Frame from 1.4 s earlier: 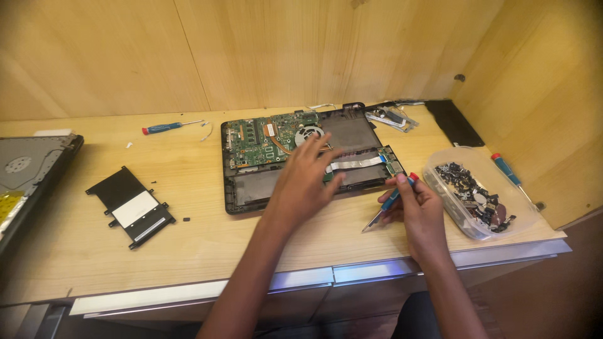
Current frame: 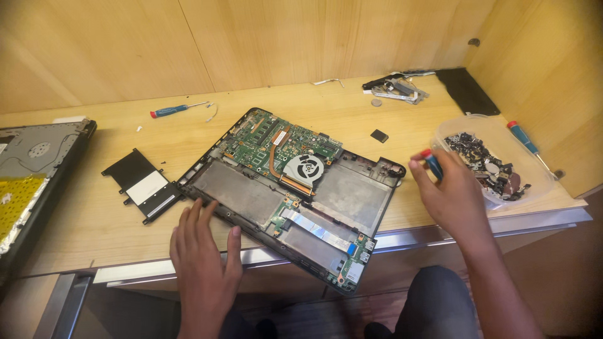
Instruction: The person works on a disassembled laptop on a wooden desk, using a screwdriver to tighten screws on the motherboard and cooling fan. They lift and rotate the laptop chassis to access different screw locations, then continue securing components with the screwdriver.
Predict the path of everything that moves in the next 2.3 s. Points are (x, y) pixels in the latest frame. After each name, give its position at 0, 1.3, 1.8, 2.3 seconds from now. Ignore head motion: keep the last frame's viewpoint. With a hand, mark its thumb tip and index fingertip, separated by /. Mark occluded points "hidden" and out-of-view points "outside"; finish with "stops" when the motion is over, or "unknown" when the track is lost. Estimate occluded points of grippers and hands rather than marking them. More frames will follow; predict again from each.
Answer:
open laptop chassis with motherboard and fan: (292, 193) (315, 172) (315, 177) (312, 178)
blue screwdriver with red cap: (434, 168) (396, 130) (388, 157) hidden
left hand: (235, 231)/(213, 203) (257, 160)/(228, 120) (257, 148)/(237, 124) (253, 148)/(246, 129)
right hand: (412, 161)/(413, 163) (395, 146)/(398, 113) (382, 166)/(367, 137) (329, 175)/(343, 133)

